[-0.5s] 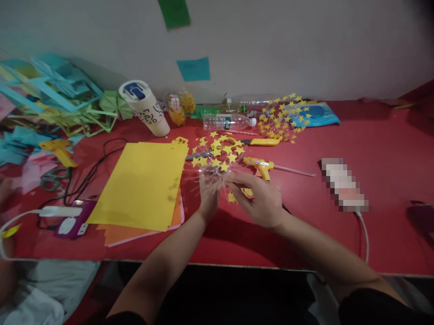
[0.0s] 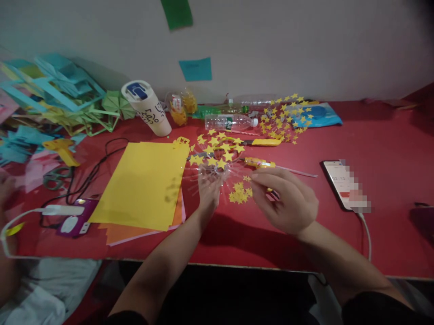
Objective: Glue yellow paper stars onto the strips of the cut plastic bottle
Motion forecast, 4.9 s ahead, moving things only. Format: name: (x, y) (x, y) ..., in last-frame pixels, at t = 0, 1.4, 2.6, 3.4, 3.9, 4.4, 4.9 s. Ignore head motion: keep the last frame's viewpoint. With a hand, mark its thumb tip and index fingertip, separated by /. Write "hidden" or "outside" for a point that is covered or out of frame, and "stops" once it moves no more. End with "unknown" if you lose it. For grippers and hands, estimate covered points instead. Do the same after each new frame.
cut plastic bottle with star-tipped strips: (214, 163) (224, 163) (218, 155) (210, 170) (213, 172) (214, 174) (212, 171)
right hand: (253, 185)/(243, 182) (240, 186)/(236, 186) (257, 159)/(254, 155) (229, 172)/(224, 171) (233, 172)/(226, 170) (246, 173)/(240, 171) (249, 189)/(247, 192)

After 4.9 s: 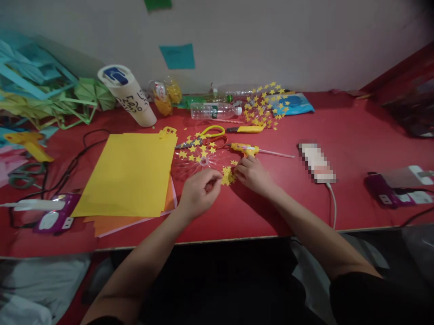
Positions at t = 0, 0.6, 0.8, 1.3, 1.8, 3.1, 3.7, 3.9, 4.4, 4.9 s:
yellow hot glue gun: (248, 151) (248, 151) (248, 151) (248, 151) (248, 148) (256, 170) (255, 171) (254, 171) (255, 170) (259, 163)
yellow paper star: hidden (237, 172) (240, 174) (237, 176) (235, 177) (214, 161) stops
left hand: (218, 181)/(222, 181) (237, 182)/(235, 183) (241, 173)/(237, 182) (239, 180)/(237, 182) (230, 178)/(230, 183) (210, 165)/(214, 167) stops
right hand: (236, 171)/(234, 175) (240, 168)/(239, 169) (243, 172)/(240, 176) (241, 174)/(242, 176) (247, 159)/(252, 164) (245, 176)/(241, 175) (242, 177)/(240, 174) (242, 177)/(237, 172) (242, 177)/(240, 174) (247, 167)/(249, 172)

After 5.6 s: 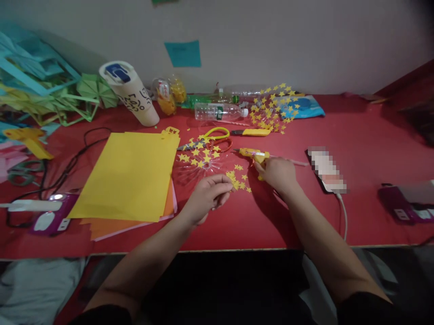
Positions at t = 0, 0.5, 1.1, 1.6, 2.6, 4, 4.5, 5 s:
yellow paper star: (234, 184) (233, 187) (223, 172) (213, 174) stops
left hand: (232, 186)/(230, 190) (231, 187)/(227, 192) (210, 176)/(208, 171) (204, 176)/(212, 171) (210, 175)/(214, 174) (208, 174)/(213, 174) (205, 174)/(211, 173) (207, 174)/(210, 171)
right hand: (256, 163)/(262, 168) (239, 188)/(236, 191) (226, 173)/(227, 176) (217, 173)/(216, 176) (218, 171)/(220, 174) (216, 168)/(217, 170) (217, 173)/(212, 172) (223, 166)/(220, 169)

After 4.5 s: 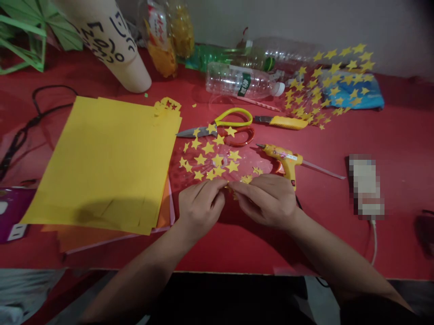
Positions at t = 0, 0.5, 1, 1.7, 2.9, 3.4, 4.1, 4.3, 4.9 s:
cut plastic bottle with star-tipped strips: (212, 162) (225, 161) stops
yellow hot glue gun: (285, 157) (285, 157) (285, 157) (285, 157) (285, 157) (285, 157) (334, 160) (339, 179) (323, 218)
yellow paper star: hidden hidden hidden hidden (274, 219) (275, 222) (259, 217) (252, 203) (252, 193)
left hand: (218, 186)/(227, 186) (221, 186)/(227, 184) (218, 188)/(219, 183) (214, 194)/(219, 196) (276, 220)/(269, 226) (275, 229)/(270, 232) (255, 221)/(254, 224) (249, 210)/(248, 214) (246, 199)/(247, 207)
right hand: (238, 191)/(229, 187) (250, 184)/(244, 186) (282, 181)/(268, 183) (264, 172)/(260, 171) (281, 229)/(268, 217) (287, 209)/(285, 215) (324, 177)/(322, 170) (324, 205)/(316, 189) (306, 238)/(288, 217)

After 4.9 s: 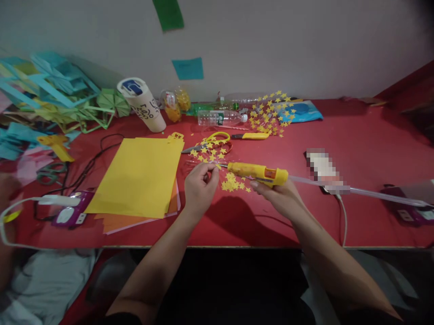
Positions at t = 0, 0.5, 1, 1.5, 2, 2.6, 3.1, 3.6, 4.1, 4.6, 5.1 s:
yellow hot glue gun: (258, 172) (259, 172) (258, 172) (259, 171) (267, 166) (259, 158) stops
yellow paper star: (219, 165) (220, 166) (220, 166) (219, 165) (225, 170) (232, 179) (236, 181) (238, 169) (226, 166) stops
left hand: (216, 169)/(218, 175) (216, 168)/(219, 175) (216, 169)/(218, 176) (216, 169)/(218, 175) (219, 174)/(224, 175) (230, 179)/(230, 185) (233, 183)/(233, 188) (221, 173)/(219, 167) (219, 166)/(222, 167) (218, 169)/(222, 169) (220, 168)/(224, 170)
right hand: (248, 182)/(244, 178) (246, 182)/(247, 184) (246, 181)/(245, 182) (246, 180)/(243, 179) (257, 174)/(251, 171) (255, 163)/(263, 172) (242, 184)/(239, 185) (241, 168)/(241, 172) (230, 168)/(230, 172) stops

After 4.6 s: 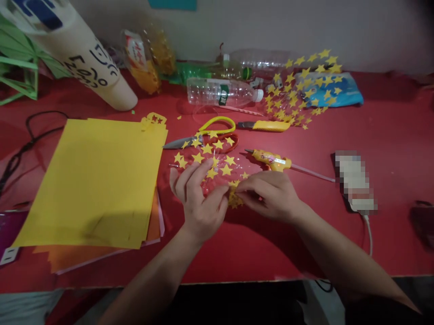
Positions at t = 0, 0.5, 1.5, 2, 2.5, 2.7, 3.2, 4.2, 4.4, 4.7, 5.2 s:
yellow paper star: (233, 187) (232, 187) (228, 186) (227, 189) (225, 185) (214, 185) (213, 189) stops
left hand: (220, 188)/(226, 190) (223, 188)/(228, 192) (217, 186)/(223, 189) (216, 190)/(217, 186) (204, 187)/(189, 165) (197, 183)/(177, 157) (190, 214)/(185, 210) (241, 236)/(247, 229) (240, 236)/(245, 227) (238, 233)/(243, 227) (238, 231)/(241, 226)
right hand: (239, 190)/(237, 197) (237, 188)/(238, 191) (239, 195)/(232, 193) (241, 178)/(237, 172) (231, 175)/(230, 173) (225, 177)/(225, 177) (263, 197)/(261, 197) (252, 211)/(254, 212) (251, 208)/(249, 207) (241, 208)/(244, 206) (242, 198)/(243, 202)

